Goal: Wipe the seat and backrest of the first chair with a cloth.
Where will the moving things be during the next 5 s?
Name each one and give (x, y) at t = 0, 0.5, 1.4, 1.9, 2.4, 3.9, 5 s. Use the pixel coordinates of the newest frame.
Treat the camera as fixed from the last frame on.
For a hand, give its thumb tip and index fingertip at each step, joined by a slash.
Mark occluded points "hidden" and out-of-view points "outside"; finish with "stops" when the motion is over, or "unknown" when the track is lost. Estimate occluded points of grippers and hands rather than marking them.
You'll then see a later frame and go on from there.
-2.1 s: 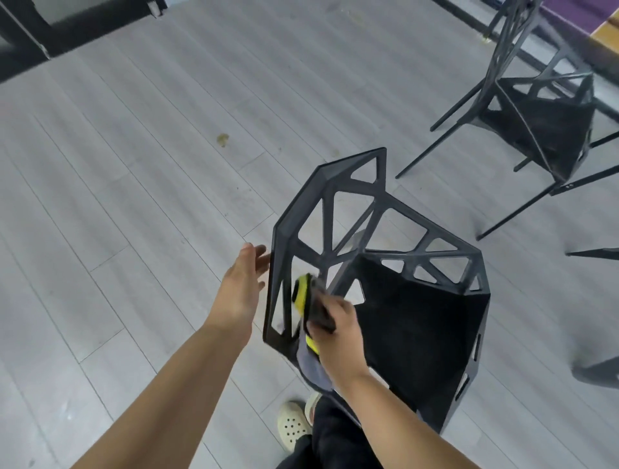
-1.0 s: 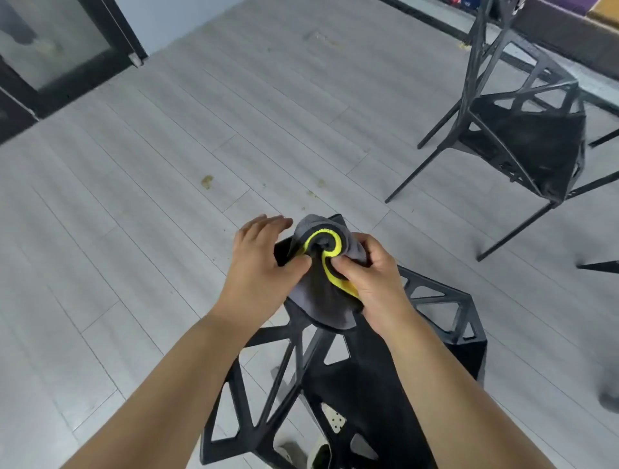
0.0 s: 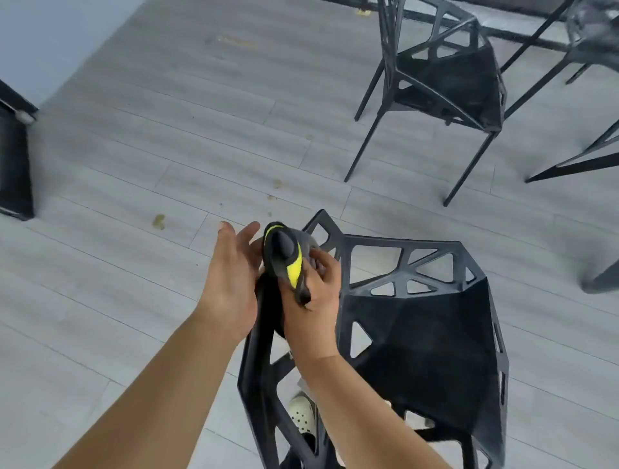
grey and yellow cloth: (286, 261) (336, 236) (339, 241) (336, 239) (344, 295) (327, 316) (317, 341)
left hand: (230, 222)/(273, 227) (305, 221)/(314, 233) (311, 223)/(303, 241) (312, 224)/(301, 245) (308, 225)/(306, 242) (307, 225)/(300, 244) (307, 226)/(299, 245)
right hand: (279, 271)/(283, 251) (331, 234)/(329, 241) (337, 246)/(340, 244) (341, 248)/(345, 231) (350, 310)/(346, 303) (327, 334)/(325, 309) (322, 341)/(313, 325)

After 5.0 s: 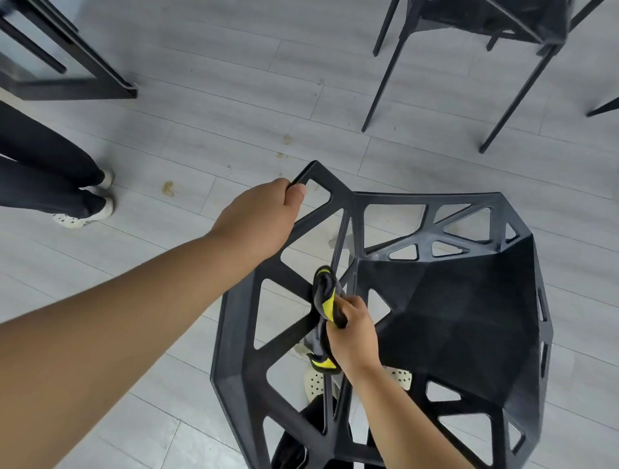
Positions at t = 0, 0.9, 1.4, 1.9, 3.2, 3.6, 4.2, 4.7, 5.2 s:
grey and yellow cloth: (325, 314) (306, 345) (327, 361) (356, 411) (412, 217) (379, 189) (470, 192) (476, 221) (387, 273)
left hand: (299, 179)/(294, 205) (298, 179)/(289, 200) (299, 180)/(289, 199) (298, 179)/(286, 200) (300, 179)/(281, 205) (299, 175)/(281, 198) (358, 239)/(358, 186) (391, 264)/(386, 225) (375, 286)/(364, 259)
right hand: (330, 315)/(320, 297) (309, 368)/(296, 350) (349, 359)/(325, 337) (381, 418)/(356, 386) (422, 237)/(416, 208) (376, 212)/(361, 182) (475, 219)/(463, 179) (459, 240)/(459, 221) (361, 304)/(357, 294)

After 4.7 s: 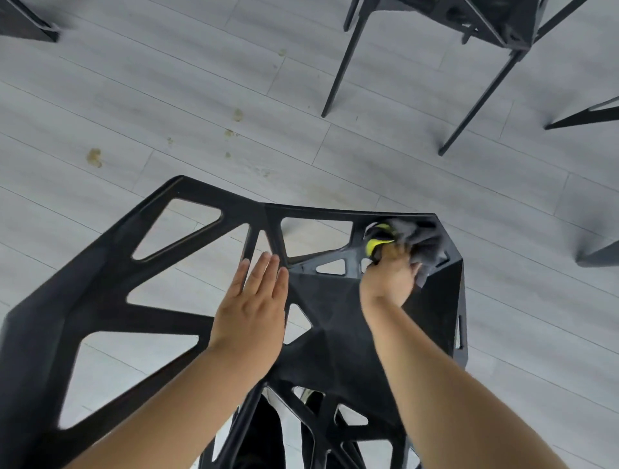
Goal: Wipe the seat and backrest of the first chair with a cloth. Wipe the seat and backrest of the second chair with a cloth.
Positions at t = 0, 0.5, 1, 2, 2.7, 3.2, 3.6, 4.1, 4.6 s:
grey and yellow cloth: (404, 245) (308, 290) (379, 281) (393, 311) (403, 447) outside outside outside outside
left hand: (289, 299)/(288, 252) (275, 318)/(270, 282) (285, 339)/(281, 308) (287, 398)/(290, 369) outside outside outside outside outside
right hand: (384, 264)/(389, 241) (274, 324)/(272, 313) (370, 309)/(362, 294) (370, 324)/(353, 294) (384, 463)/(372, 431) outside outside outside outside

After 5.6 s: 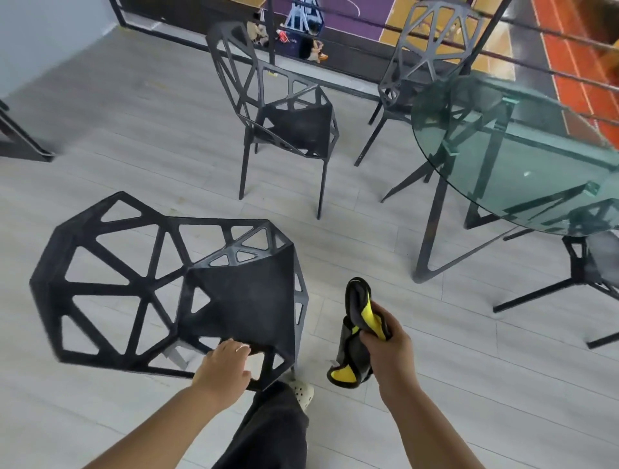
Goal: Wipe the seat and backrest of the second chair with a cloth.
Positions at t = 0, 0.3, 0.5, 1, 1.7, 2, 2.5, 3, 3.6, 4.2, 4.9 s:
grey and yellow cloth: (358, 331) (358, 275) (367, 237) (382, 184) (375, 145) (376, 134) (380, 115) (346, 90) (319, 107) (316, 111) (282, 105)
black lattice chair: (280, 116) (280, 116) (280, 116) (280, 116) (280, 116) (280, 116) (280, 116) (280, 116) (265, 113) (261, 96) (261, 95)
left hand: (248, 362)/(251, 340) (258, 306)/(258, 291) (270, 267)/(269, 253) (306, 218)/(300, 210) (333, 177)/(324, 175) (334, 166)/(325, 164) (332, 128)/(325, 126) (290, 113)/(287, 117) (266, 118)/(262, 125) (241, 92)/(239, 95) (241, 90)/(243, 97)
right hand: (365, 338)/(366, 304) (364, 271)/(362, 241) (372, 229)/(372, 200) (393, 165)/(392, 145) (389, 123)/(381, 109) (389, 112)/(382, 98) (390, 91)/(385, 79) (345, 67)/(344, 56) (316, 87)/(312, 77) (312, 90)/(309, 88) (311, 80)/(320, 73)

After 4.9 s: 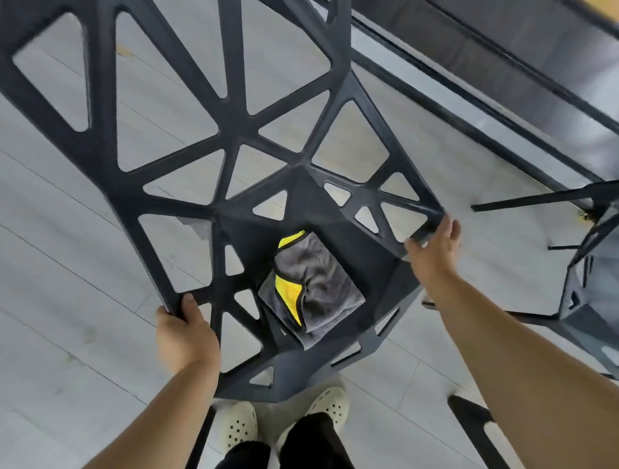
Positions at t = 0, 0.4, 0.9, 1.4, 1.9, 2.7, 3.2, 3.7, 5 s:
grey and yellow cloth: (309, 287) (309, 287) (309, 287) (332, 328) (321, 326) (310, 375) (377, 389) (308, 394) (312, 324)
black lattice chair: (271, 203) (271, 206) (343, 230) (359, 238) stops
left hand: (181, 296)/(185, 310) (185, 302)/(188, 313) (234, 282)/(230, 292) (231, 307)/(224, 284) (213, 324)/(209, 305) (210, 327)/(203, 306) (209, 329)/(202, 308) (209, 328)/(203, 307) (212, 327)/(205, 297)
right hand: (409, 238)/(441, 217) (422, 244)/(428, 237) (447, 352)/(458, 357) (288, 338)/(310, 298) (279, 334)/(302, 300) (267, 395)/(292, 357) (348, 413)/(369, 377) (260, 429)/(291, 383) (284, 348)/(291, 311)

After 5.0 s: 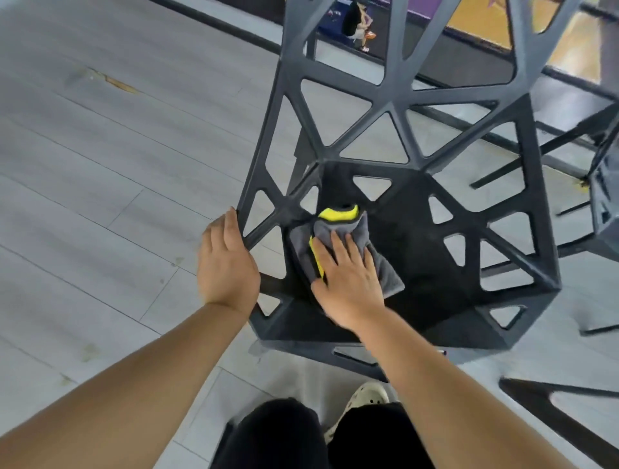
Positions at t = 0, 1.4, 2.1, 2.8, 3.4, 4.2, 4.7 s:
grey and yellow cloth: (341, 253) (323, 322) (468, 325) (407, 191) (343, 185) (398, 200) (320, 188)
left hand: (235, 251)/(226, 213) (231, 267)/(221, 227) (313, 300)/(309, 271) (325, 295)/(318, 281) (326, 295)/(316, 282) (323, 293)/(317, 278) (311, 297)/(320, 298)
right hand: (315, 274)/(317, 234) (296, 370)/(299, 305) (441, 346)/(449, 301) (379, 194)/(391, 165) (321, 191)/(315, 163) (388, 207)/(384, 180) (295, 192)/(315, 160)

